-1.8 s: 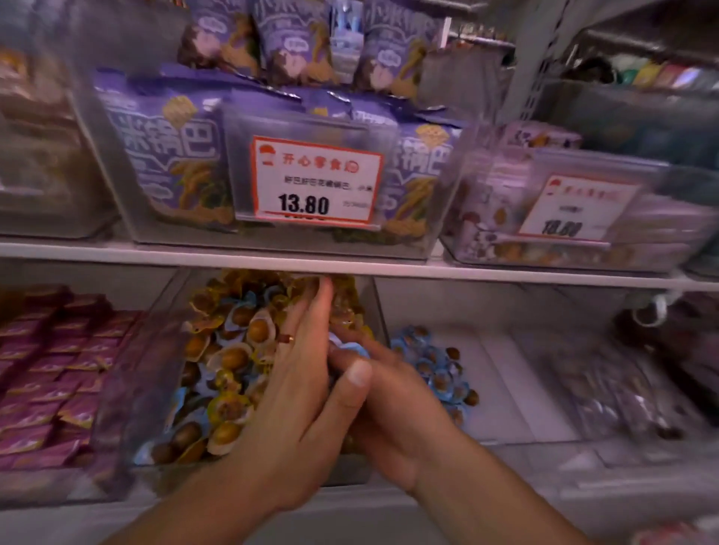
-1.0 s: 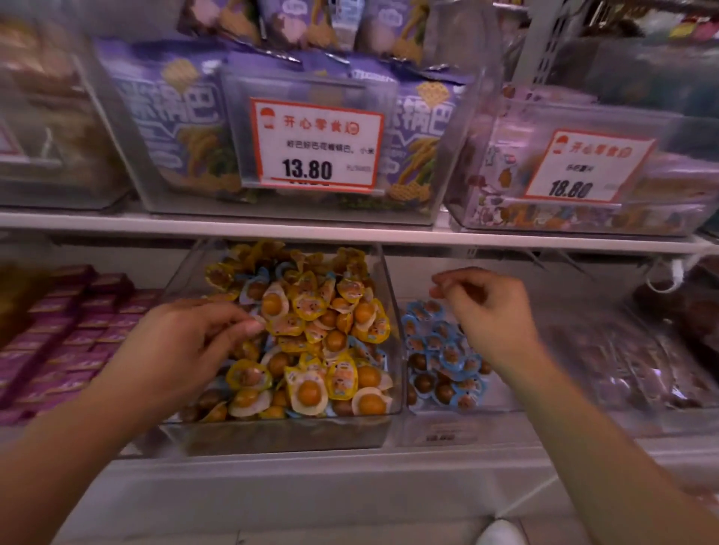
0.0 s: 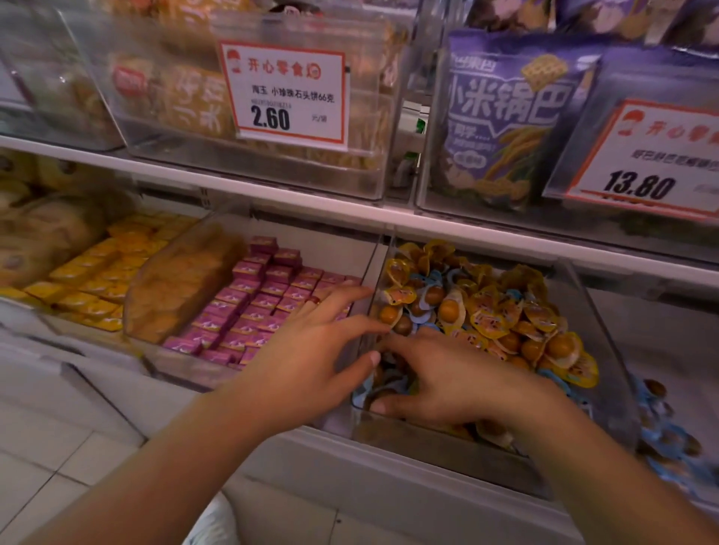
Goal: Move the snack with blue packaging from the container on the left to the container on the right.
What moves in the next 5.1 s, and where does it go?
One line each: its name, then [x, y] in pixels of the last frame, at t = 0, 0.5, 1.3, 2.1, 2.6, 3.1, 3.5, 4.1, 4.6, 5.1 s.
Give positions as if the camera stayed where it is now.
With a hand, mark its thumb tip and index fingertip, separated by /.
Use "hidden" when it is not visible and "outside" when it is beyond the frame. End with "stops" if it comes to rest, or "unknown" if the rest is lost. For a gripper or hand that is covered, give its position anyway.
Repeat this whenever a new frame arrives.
handful of blue-wrapped snacks: [380, 380] [385, 382] [475, 297] [367, 317] [381, 308] [457, 325] [560, 349] [716, 348] [696, 405] hidden
left hand: [378, 355]/[390, 325] [379, 354]/[391, 325] [437, 288]/[436, 287] [380, 303]/[396, 296] [394, 292]/[409, 283] [487, 321]/[479, 300] [589, 363]/[594, 320] [635, 378]/[649, 331] [464, 325]/[501, 291] [464, 398]/[457, 377]
right hand: [371, 409]/[361, 350] [375, 399]/[362, 366] [483, 295]/[487, 281] [411, 325]/[416, 265] [427, 332]/[429, 326] [502, 306]/[503, 297] [569, 296]/[512, 311] [663, 337]/[655, 328] outside/[709, 316] [428, 325]/[423, 281]

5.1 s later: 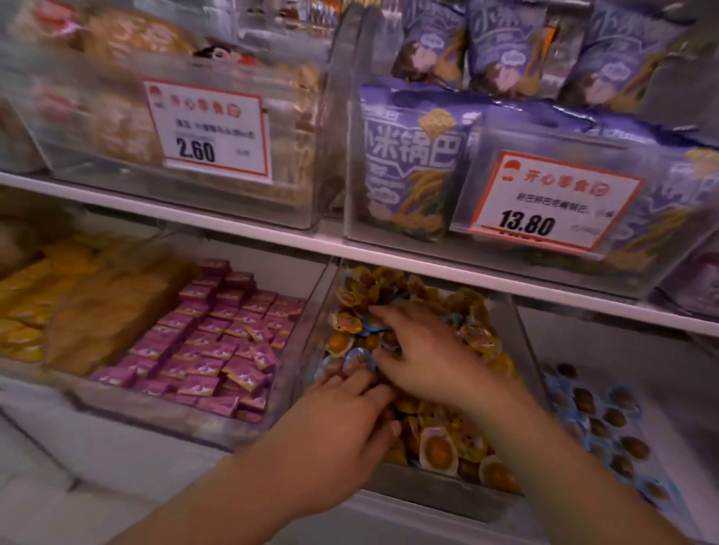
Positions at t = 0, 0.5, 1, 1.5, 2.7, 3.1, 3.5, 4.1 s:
blue-wrapped egg-shaped snack: hidden hidden hidden [393, 337] [417, 355] [417, 344] [453, 373] [611, 421]
small bunch of blue-wrapped snacks: hidden hidden hidden hidden [499, 377] [523, 332] [477, 369] [647, 471]
left hand: [399, 422]/[397, 401] [385, 397]/[376, 371] [384, 382]/[391, 353] [401, 340]/[410, 318] [406, 340]/[410, 345] [405, 334]/[418, 332] [482, 388]/[490, 327] [530, 448]/[529, 405]
right hand: [372, 348]/[369, 305] [349, 349]/[353, 323] [401, 330]/[393, 332] [467, 321]/[451, 322] [472, 409]/[468, 373] [519, 324]/[516, 325] [478, 327]/[440, 326] [634, 431]/[624, 420]

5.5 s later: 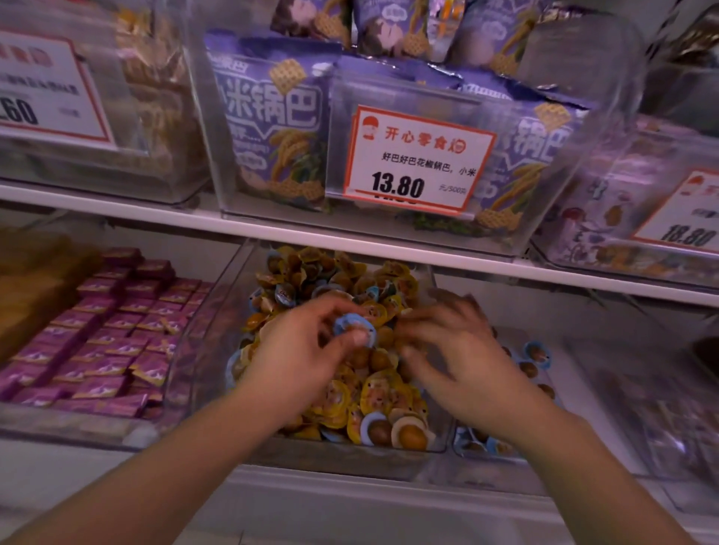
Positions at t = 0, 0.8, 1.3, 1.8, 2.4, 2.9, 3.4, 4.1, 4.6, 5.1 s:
handful of blue-wrapped snacks: [354, 329] [367, 400] [337, 337] [306, 307] [283, 311] [284, 308] [393, 346] [517, 349] hidden hidden
small bunch of blue-wrapped snacks: hidden hidden hidden hidden hidden [379, 305] [404, 330] [521, 335] hidden hidden
left hand: [367, 332]/[366, 314] [390, 424]/[367, 401] [349, 303]/[390, 312] [332, 305]/[335, 295] [299, 309]/[306, 297] [297, 303]/[302, 286] [422, 373]/[386, 274] [390, 359]/[384, 331] [322, 390]/[334, 354] [299, 346]/[311, 325]
right hand: [397, 348]/[384, 336] [391, 362]/[405, 364] [347, 342]/[342, 331] [378, 348]/[372, 305] [355, 304]/[360, 287] [363, 306]/[369, 288] [367, 313]/[353, 305] [538, 313]/[529, 307] [328, 330]/[331, 293] [320, 336]/[318, 310]

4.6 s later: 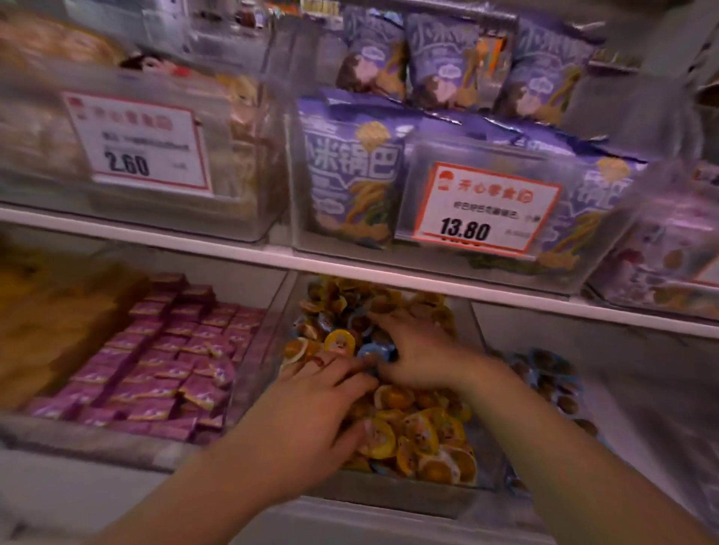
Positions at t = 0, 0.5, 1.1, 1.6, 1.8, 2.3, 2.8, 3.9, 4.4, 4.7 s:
handful of blue-wrapped snacks: [375, 354] [370, 344] [422, 361] [560, 381] [567, 382] hidden hidden hidden hidden hidden
small bunch of blue-wrapped snacks: hidden hidden hidden [396, 398] [411, 366] [338, 338] [324, 335] [465, 357] [541, 385] hidden
left hand: [373, 421]/[380, 383] [351, 376]/[357, 354] [391, 389]/[393, 346] [409, 416]/[398, 394] [419, 382]/[419, 361] [343, 341]/[350, 331] [331, 324]/[343, 321] [438, 379]/[431, 321] [427, 395]/[427, 340] [404, 401]/[397, 385]
right hand: [369, 359]/[369, 321] [360, 364]/[358, 338] [402, 369]/[394, 346] [540, 373]/[537, 374] [599, 376]/[587, 383] [401, 335]/[392, 321] [348, 351]/[333, 310] [460, 345]/[453, 340] [563, 349]/[552, 345] [449, 347]/[434, 321]

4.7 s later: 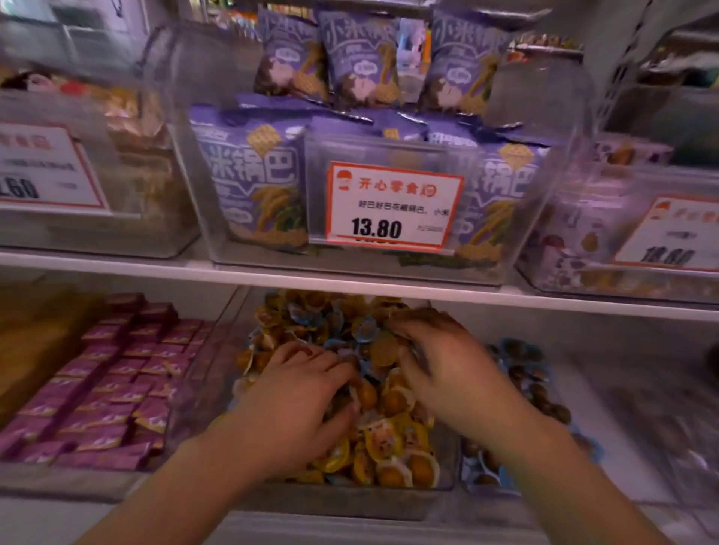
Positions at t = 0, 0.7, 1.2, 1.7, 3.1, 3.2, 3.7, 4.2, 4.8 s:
handful of blue-wrapped snacks: hidden [339, 350] [357, 336] [375, 343] [388, 371] [407, 360] [515, 370] hidden hidden
handful of blue-wrapped snacks: hidden hidden hidden hidden hidden hidden [379, 376] [342, 377] [296, 362]
left hand: [358, 406]/[354, 389] [312, 406]/[314, 395] [333, 401]/[335, 374] [325, 382]/[330, 370] [371, 375]/[366, 327] [373, 364]/[362, 320] [389, 382]/[392, 345] [344, 392]/[338, 357] [306, 369]/[296, 353]
right hand: [400, 346]/[386, 321] [328, 385]/[316, 329] [343, 352]/[333, 335] [363, 323]/[360, 316] [362, 336]/[354, 336] [385, 334]/[382, 344] [526, 344]/[515, 350] [386, 360]/[371, 342] [314, 381]/[306, 360]

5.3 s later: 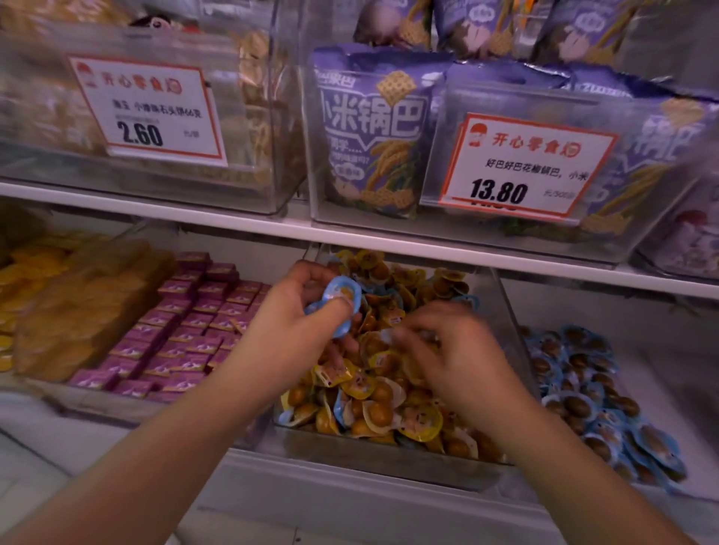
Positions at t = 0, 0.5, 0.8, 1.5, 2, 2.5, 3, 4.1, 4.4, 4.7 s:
handful of blue-wrapped snacks: [337, 303] [317, 293] [307, 293] [343, 298] [343, 302] [537, 343] [542, 357] hidden hidden hidden
blue-wrapped egg-shaped snack: [342, 407] [342, 407] [342, 407] [368, 354] [399, 315] [555, 331] [547, 366] hidden hidden hidden
yellow-wrapped egg-shaped snack: hidden hidden hidden hidden hidden hidden hidden hidden [397, 327] [430, 323]
left hand: [344, 292]/[343, 284] [333, 285]/[334, 273] [323, 284]/[328, 271] [358, 284]/[361, 286] [351, 285]/[355, 290] [508, 363]/[482, 285] [448, 350]/[448, 348] [307, 334]/[309, 288] [312, 336]/[321, 308] [404, 403]/[402, 367]
right hand: [389, 329]/[388, 337] [382, 334]/[370, 324] [332, 414]/[322, 376] [361, 373]/[364, 335] [395, 316]/[402, 312] [518, 318]/[514, 311] [547, 300]/[536, 304] [308, 307]/[317, 294] [390, 347]/[367, 321] [420, 346]/[401, 327]

